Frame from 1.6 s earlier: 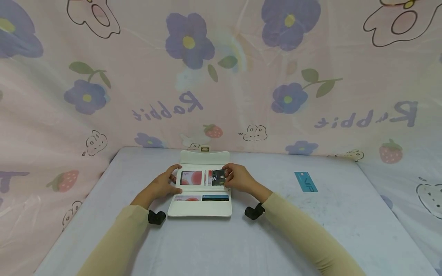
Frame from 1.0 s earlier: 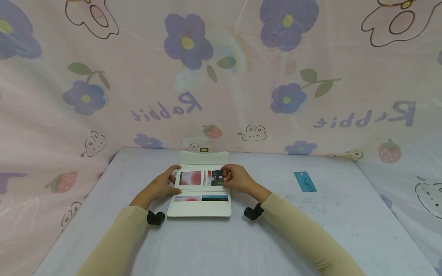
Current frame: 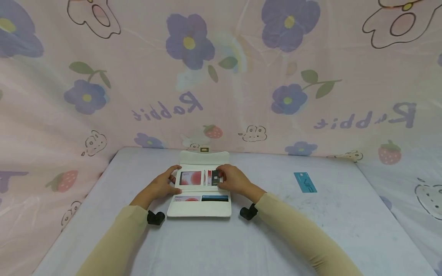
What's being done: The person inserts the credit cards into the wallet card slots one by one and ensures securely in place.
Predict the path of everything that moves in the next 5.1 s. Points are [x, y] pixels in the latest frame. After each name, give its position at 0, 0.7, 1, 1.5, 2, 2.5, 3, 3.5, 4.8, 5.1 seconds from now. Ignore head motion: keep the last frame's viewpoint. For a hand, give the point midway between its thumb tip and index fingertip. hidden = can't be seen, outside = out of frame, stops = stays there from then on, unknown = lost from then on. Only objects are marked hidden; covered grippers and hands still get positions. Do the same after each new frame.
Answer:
right hand: [219, 179] [216, 179] [216, 179] [217, 179] [218, 180] [217, 181] [217, 181] [217, 181] [228, 176] [238, 174]

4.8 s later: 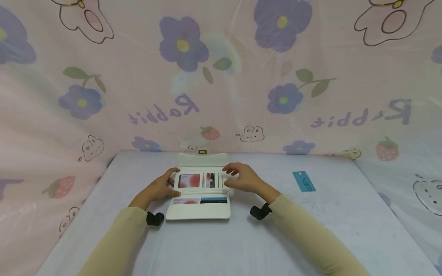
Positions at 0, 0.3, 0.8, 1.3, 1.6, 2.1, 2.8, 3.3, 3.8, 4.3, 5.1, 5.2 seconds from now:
right hand: [226, 178] [236, 175] [258, 173] [279, 171] [291, 173] [302, 177] [305, 181] [304, 181] [304, 181] [305, 180] [309, 169] [308, 168]

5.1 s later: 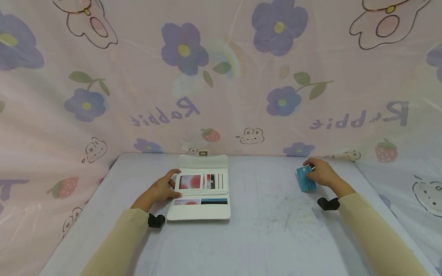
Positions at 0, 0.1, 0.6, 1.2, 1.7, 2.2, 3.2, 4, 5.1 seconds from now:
blue VIP card: [306, 179] [305, 179] [299, 176] [289, 174] [282, 178] [275, 182] [250, 177] [238, 177] [229, 178]
right hand: [308, 171] [308, 169] [301, 166] [290, 165] [282, 168] [274, 172] [259, 168] [247, 168] [238, 174]

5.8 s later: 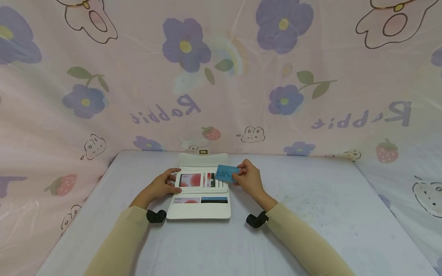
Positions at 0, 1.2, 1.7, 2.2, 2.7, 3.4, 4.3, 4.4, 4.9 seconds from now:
right hand: [237, 173] [236, 175] [234, 180] [232, 180] [231, 177] [228, 178] [231, 180] stops

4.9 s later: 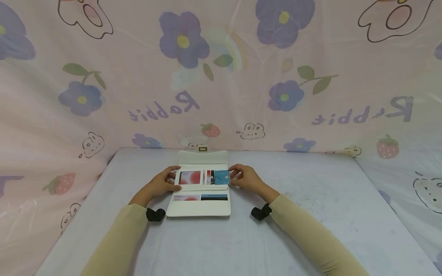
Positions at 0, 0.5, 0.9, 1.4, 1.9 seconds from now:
right hand: [231, 178] [228, 178] [227, 178] [224, 178] [222, 178]

